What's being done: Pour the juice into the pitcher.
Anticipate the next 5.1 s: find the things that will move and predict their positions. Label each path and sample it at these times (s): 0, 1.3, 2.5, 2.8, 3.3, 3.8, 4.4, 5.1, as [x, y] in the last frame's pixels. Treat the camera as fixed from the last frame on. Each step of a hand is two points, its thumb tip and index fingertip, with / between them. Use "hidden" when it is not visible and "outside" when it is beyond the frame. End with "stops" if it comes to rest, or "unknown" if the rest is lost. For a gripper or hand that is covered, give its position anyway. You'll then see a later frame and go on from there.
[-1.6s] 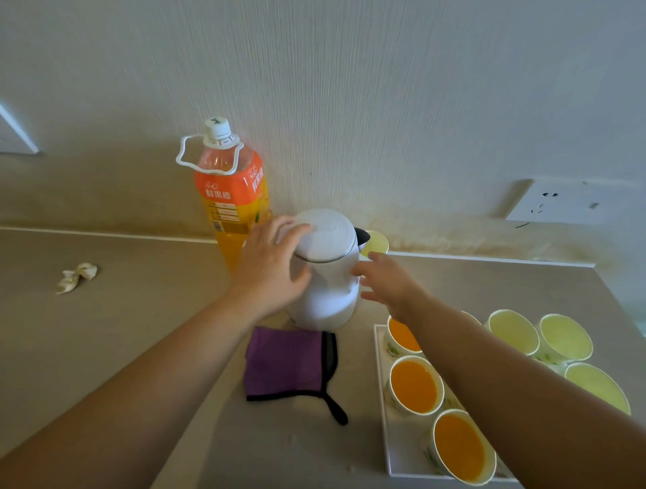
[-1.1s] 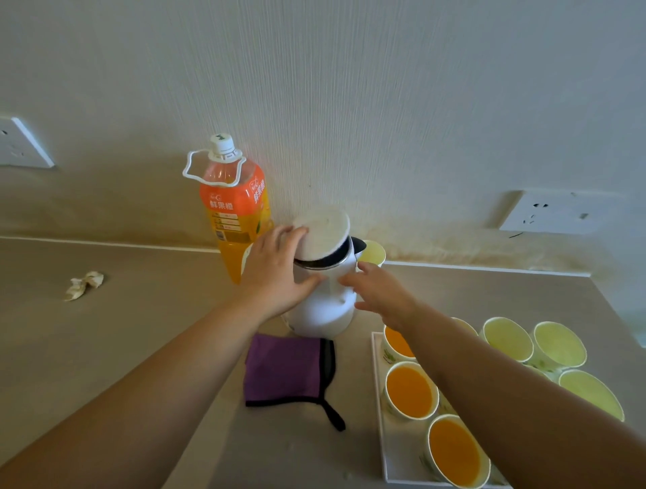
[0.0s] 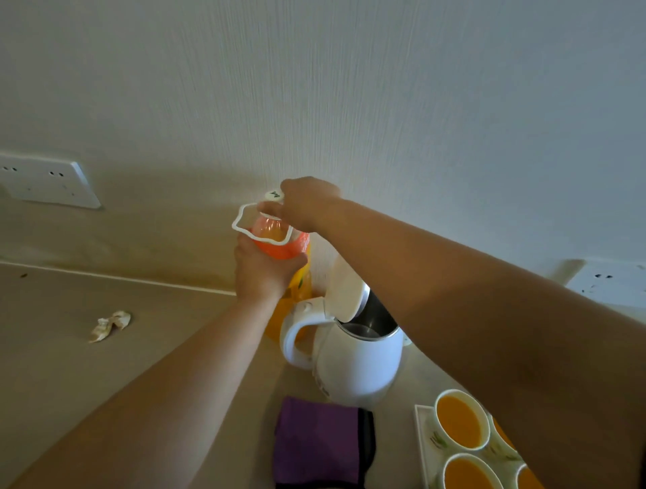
large orange juice bottle: [285, 267] [236, 407] [235, 407] [236, 405] [231, 405] [231, 407] [232, 392] [233, 390]
white bottle cap: [275, 197] hidden [194, 320] [189, 326] [179, 336] [181, 324] outside outside
left hand: [311, 250]/[280, 235] [257, 384]/[228, 319] [258, 381]/[207, 314] [256, 376]/[201, 316] [257, 381]/[208, 311] [255, 382]/[209, 317] [267, 375]/[185, 342] [262, 381]/[195, 354]
right hand: [258, 201]/[285, 200] [176, 287]/[235, 286] [199, 306]/[192, 271] [161, 296]/[235, 299] [210, 306]/[181, 296] [176, 302]/[205, 264] [301, 464]/[303, 422] outside/[309, 473]

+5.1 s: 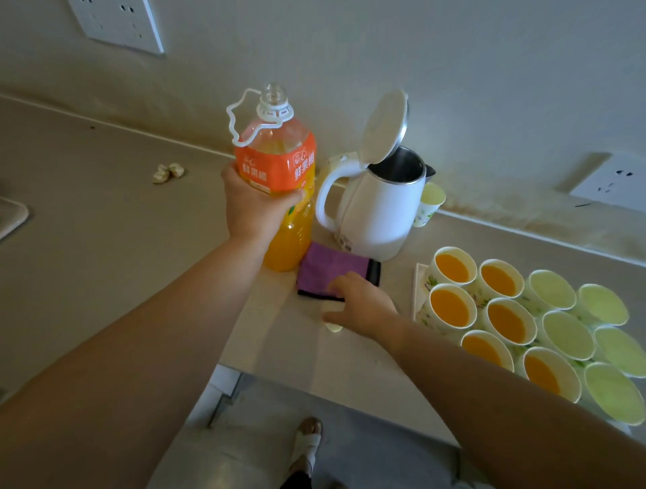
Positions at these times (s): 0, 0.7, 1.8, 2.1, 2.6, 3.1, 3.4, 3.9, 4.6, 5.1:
large orange juice bottle: [281, 190] [320, 195] [569, 190] [568, 174] [558, 187] [543, 191] [536, 190] [539, 189] [541, 192] [533, 194]
white bottle cap: [333, 324] [346, 327] [346, 327] hidden hidden hidden hidden hidden hidden hidden
left hand: [303, 191]/[251, 166] [321, 204]/[294, 122] [584, 135]/[563, 61] [586, 151]/[547, 64] [541, 176]/[504, 112] [520, 186]/[478, 129] [511, 186]/[464, 135] [514, 185]/[463, 133] [510, 189]/[462, 137] [504, 193]/[456, 142]
right hand: [321, 315]/[326, 283] [326, 248]/[320, 167] [539, 223]/[568, 122] [542, 205]/[563, 109] [537, 214]/[542, 127] [532, 217]/[520, 133] [526, 216]/[511, 137] [529, 214]/[512, 137] [531, 216]/[512, 140] [528, 221]/[507, 144]

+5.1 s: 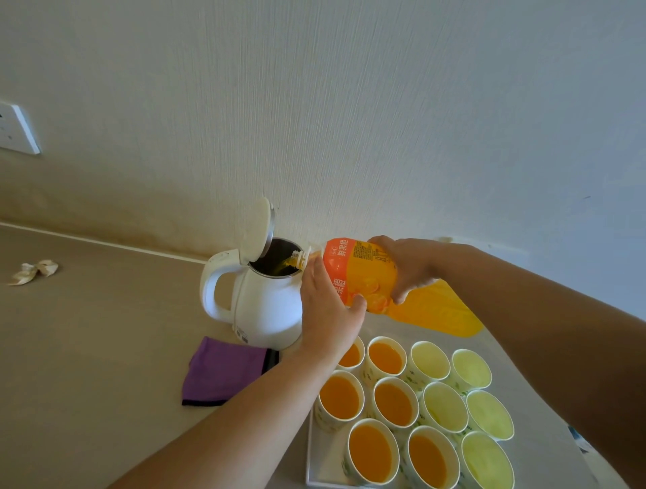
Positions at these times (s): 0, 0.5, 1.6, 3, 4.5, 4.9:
left hand: [360, 287]/[317, 245] [359, 288]/[316, 245] [359, 287]/[317, 246] [348, 278]/[315, 253] [361, 274]/[315, 254] [361, 274]/[315, 254]

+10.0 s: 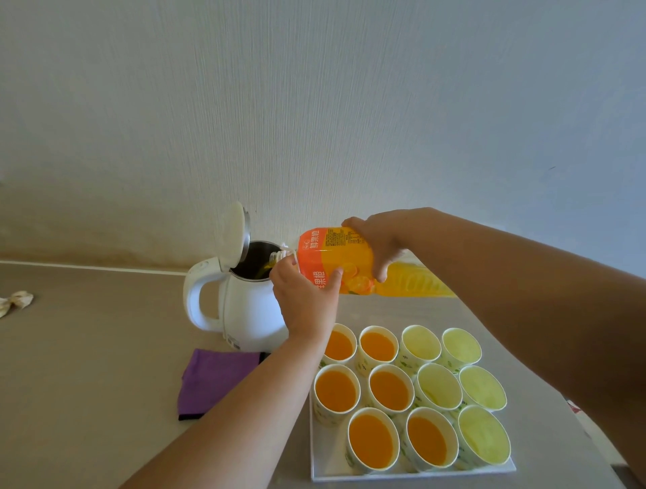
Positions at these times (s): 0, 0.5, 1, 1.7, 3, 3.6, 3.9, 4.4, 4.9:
large orange juice bottle: [366, 263] [366, 262] [365, 263] [369, 261] outside outside outside [129, 421] [120, 412]
white bottle cap: hidden hidden hidden hidden [217, 462] [219, 438] [223, 341] [215, 282] [195, 266]
left hand: [340, 263]/[294, 253] [339, 263]/[292, 252] [338, 264]/[292, 253] [340, 264]/[300, 246] [147, 462]/[118, 350] outside/[89, 374] [116, 485]/[108, 350] [167, 423]/[158, 299] [154, 410]/[147, 282]
right hand: [376, 284]/[343, 224] [376, 282]/[344, 224] [375, 283]/[343, 224] [369, 283]/[350, 219] [247, 436]/[231, 389] [211, 445]/[223, 420] [232, 354]/[223, 325] [236, 294]/[215, 264] [226, 269]/[196, 244]

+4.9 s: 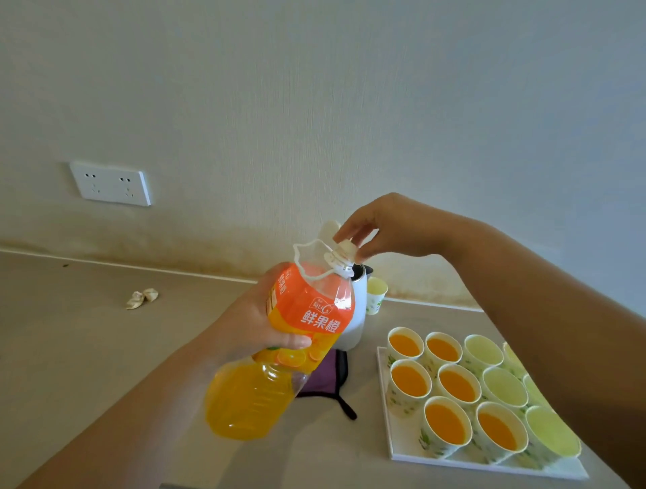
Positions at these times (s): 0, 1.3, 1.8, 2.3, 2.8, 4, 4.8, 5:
large orange juice bottle: [291, 345] [277, 334] [284, 335] [292, 337] [280, 348] [255, 257] [268, 248] [267, 245]
white bottle cap: [345, 249] [321, 243] [320, 241] [329, 253] [318, 254] [263, 193] [268, 196] [268, 195]
left hand: [313, 345]/[304, 262] [301, 335]/[286, 259] [298, 339]/[291, 265] [311, 339]/[298, 263] [284, 352]/[295, 281] [277, 258]/[233, 228] [284, 244]/[250, 225] [284, 247]/[249, 226]
right hand: [354, 257]/[332, 239] [308, 239]/[314, 236] [311, 247]/[307, 235] [310, 240]/[350, 254] [311, 254]/[314, 251] [275, 208]/[268, 213] [272, 207]/[273, 215] [279, 220]/[278, 211]

